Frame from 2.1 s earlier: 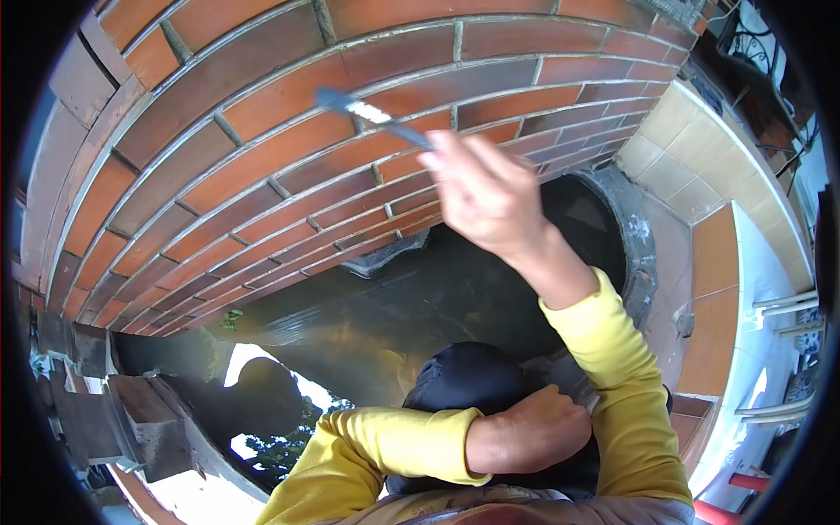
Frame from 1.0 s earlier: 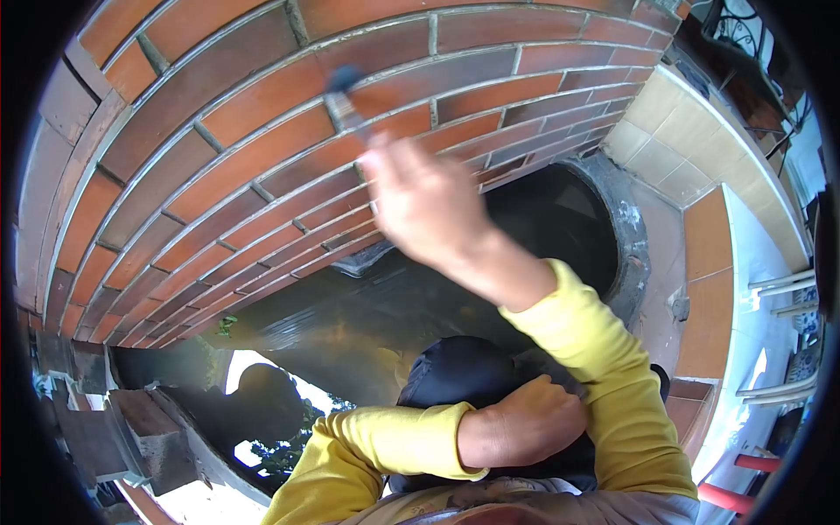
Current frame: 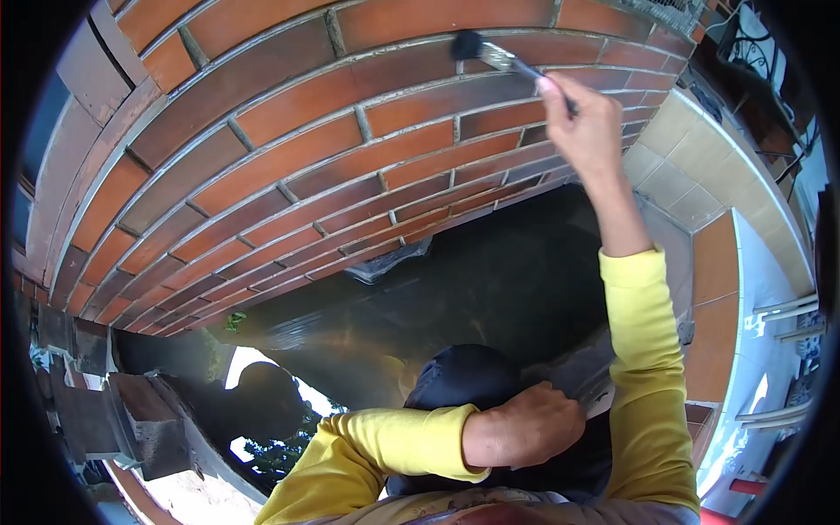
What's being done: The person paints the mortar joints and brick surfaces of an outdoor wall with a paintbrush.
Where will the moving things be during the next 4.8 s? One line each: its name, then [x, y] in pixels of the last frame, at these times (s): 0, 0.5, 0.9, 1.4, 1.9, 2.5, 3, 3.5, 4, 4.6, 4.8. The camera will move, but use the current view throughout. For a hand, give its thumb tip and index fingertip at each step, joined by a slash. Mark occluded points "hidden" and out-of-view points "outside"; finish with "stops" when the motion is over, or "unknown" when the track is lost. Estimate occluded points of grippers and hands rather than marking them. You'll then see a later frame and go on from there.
black paintbrush: [516, 66] [409, 75] [493, 84] [441, 86] [346, 94] [612, 92] [383, 93] [510, 91] [466, 105] [531, 97] [507, 90]
left hand: [559, 434]/[554, 429] [557, 435]/[557, 425] [553, 433]/[551, 426] [550, 431]/[550, 424] [553, 435]/[554, 421] [556, 434]/[556, 426] [553, 432]/[554, 422] [566, 422]/[557, 416] stops
right hand: [545, 77]/[543, 74] [448, 80]/[452, 88] [504, 123]/[508, 111] [477, 98]/[478, 97] [385, 90]/[397, 96] [621, 121]/[622, 111] [422, 110]/[419, 104] [513, 143]/[521, 118] [496, 161]/[494, 125] [536, 130]/[537, 120] [534, 129]/[532, 111]

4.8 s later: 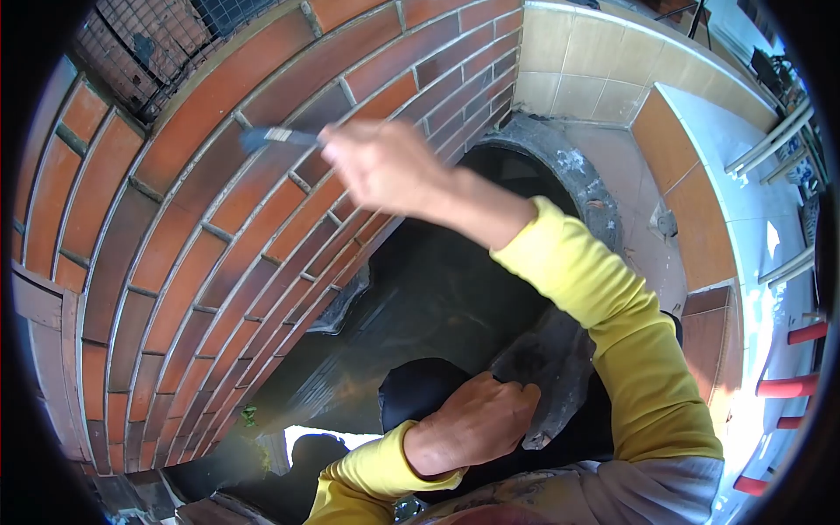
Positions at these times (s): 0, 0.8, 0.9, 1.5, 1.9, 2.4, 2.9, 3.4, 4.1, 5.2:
black paintbrush: [291, 136] [389, 44] [488, 28] [400, 46] [228, 185] [384, 73] [145, 325] [424, 92] [409, 121] [250, 240]
left hand: [528, 413]/[515, 410] [522, 412]/[511, 409] [522, 414]/[509, 412] [521, 417]/[510, 413] [517, 431]/[511, 414] [509, 440]/[502, 422] [520, 438]/[512, 419] [508, 441]/[506, 428] [502, 438]/[501, 428] [512, 437]/[500, 433]
right hand: [336, 153]/[329, 137] [420, 49]/[420, 44] [495, 32]/[497, 38] [432, 60]/[424, 47] [268, 228]/[255, 189] [411, 84]/[413, 73] [184, 332]/[167, 306] [439, 112]/[440, 111] [429, 148]/[431, 129] [281, 239]/[272, 226]

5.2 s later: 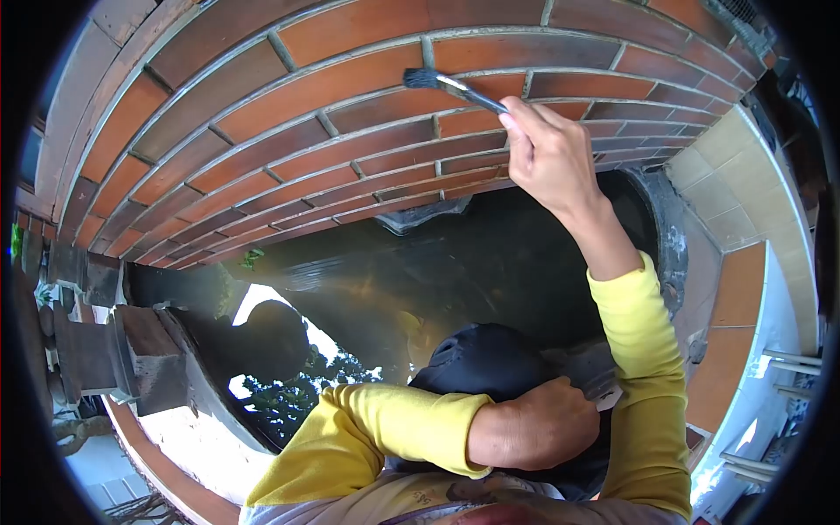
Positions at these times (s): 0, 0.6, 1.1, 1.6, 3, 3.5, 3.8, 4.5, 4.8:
black paintbrush: [469, 94] [518, 111] [434, 77] [339, 94] [263, 115] [254, 157] [428, 74] [456, 76] [497, 120]
right hand: [507, 120]/[503, 102] [548, 148]/[552, 123] [473, 90]/[486, 100] [379, 100]/[396, 110] [298, 113]/[314, 119] [291, 172]/[308, 170] [467, 91]/[474, 101] [496, 90]/[507, 97] [536, 153]/[537, 138]

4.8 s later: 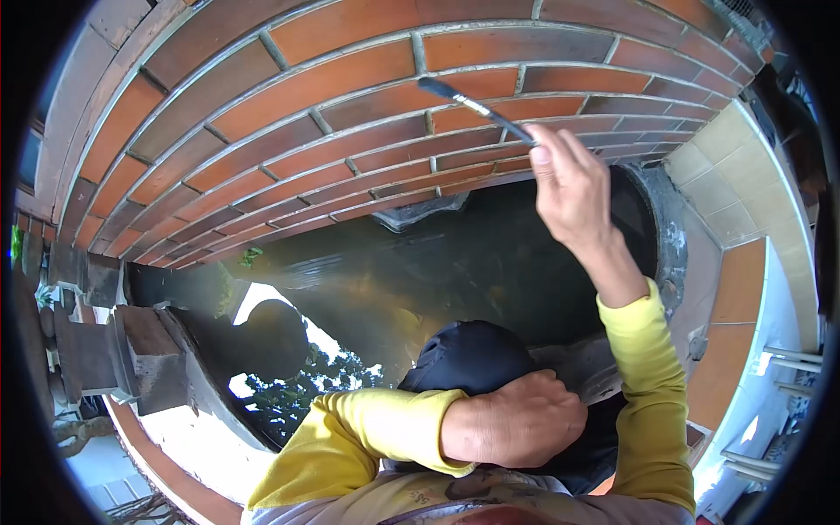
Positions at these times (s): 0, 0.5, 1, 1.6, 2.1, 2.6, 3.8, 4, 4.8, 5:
black paintbrush: [488, 114] [482, 79] [506, 83] [596, 79] [393, 125] [727, 234] [721, 306] [719, 305] [708, 330] [707, 329]
left hand: [548, 434]/[549, 421] [555, 437]/[551, 425] [552, 435]/[549, 423] [555, 432]/[549, 419] [580, 425]/[572, 414] [618, 404]/[620, 394] [563, 334]/[562, 336] [520, 351]/[517, 337] [685, 368]/[687, 347] [733, 342]/[719, 344]
right hand: [528, 147]/[530, 131] [524, 111]/[515, 84] [538, 114]/[534, 90] [618, 106]/[620, 90] [433, 178]/[430, 134] [726, 254]/[728, 247] [709, 318]/[716, 314] [707, 313]/[715, 308] [704, 342]/[702, 332] [704, 340]/[702, 331]

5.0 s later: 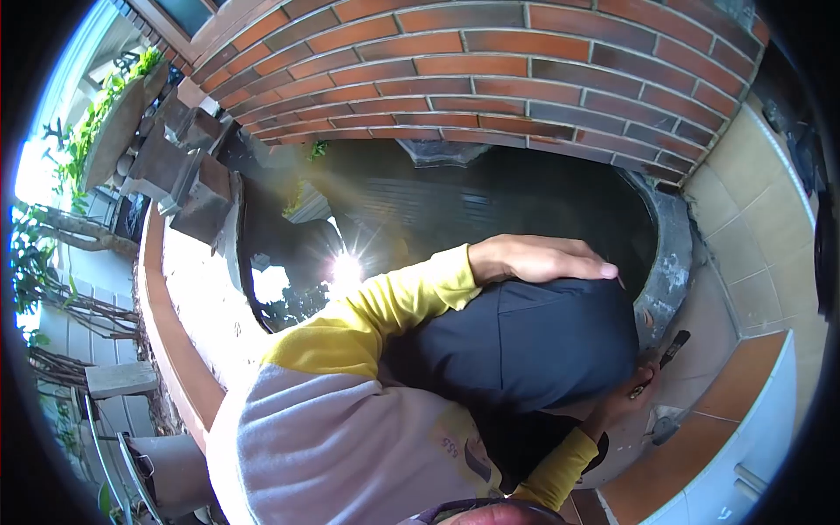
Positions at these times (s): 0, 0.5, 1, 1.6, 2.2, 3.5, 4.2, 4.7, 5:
black paintbrush: [660, 362] [660, 351] [659, 344] [661, 353] [663, 353] [703, 351] hidden hidden [789, 110]
left hand: [613, 269]/[614, 297] [636, 331]/[627, 319] [625, 342]/[621, 315] [627, 307]/[627, 285] [603, 271]/[619, 273] [632, 294]/[661, 300] [656, 247]/[680, 252] [664, 124]/[656, 83] [648, 121]/[640, 87]
right hand: [650, 373]/[653, 365] [648, 358]/[653, 351] [646, 353]/[651, 347] [651, 360]/[654, 351] [653, 360]/[657, 352] [689, 360]/[693, 370] unknown

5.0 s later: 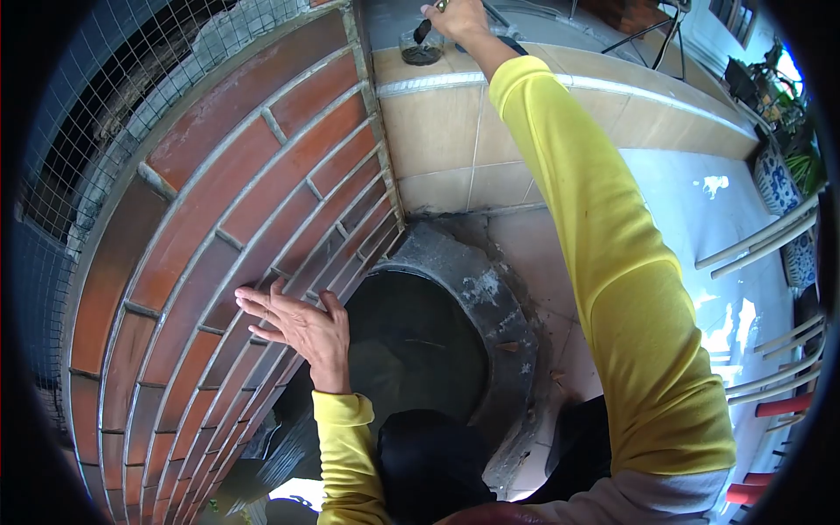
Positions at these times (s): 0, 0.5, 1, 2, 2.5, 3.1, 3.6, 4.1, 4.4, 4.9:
black paintbrush: [432, 18] [423, 27] [431, 21] [479, 18] [158, 476] [178, 418] [193, 434] [223, 344] [179, 386] [169, 444]
left hand: [318, 296]/[275, 282] [319, 298]/[282, 285] [319, 302]/[284, 288] [322, 329]/[298, 311] [359, 465]/[362, 461] [405, 502]/[399, 494] [390, 499]/[382, 495] [363, 509]/[356, 505] stops
right hand: [423, 8]/[436, 12] [417, 15]/[430, 18] [425, 9]/[439, 12] [519, 42]/[503, 46] [190, 484]/[167, 477] [210, 430]/[190, 424] [224, 446]/[205, 440] [249, 364]/[238, 351] [207, 397]/[191, 393] [198, 455]/[177, 452]

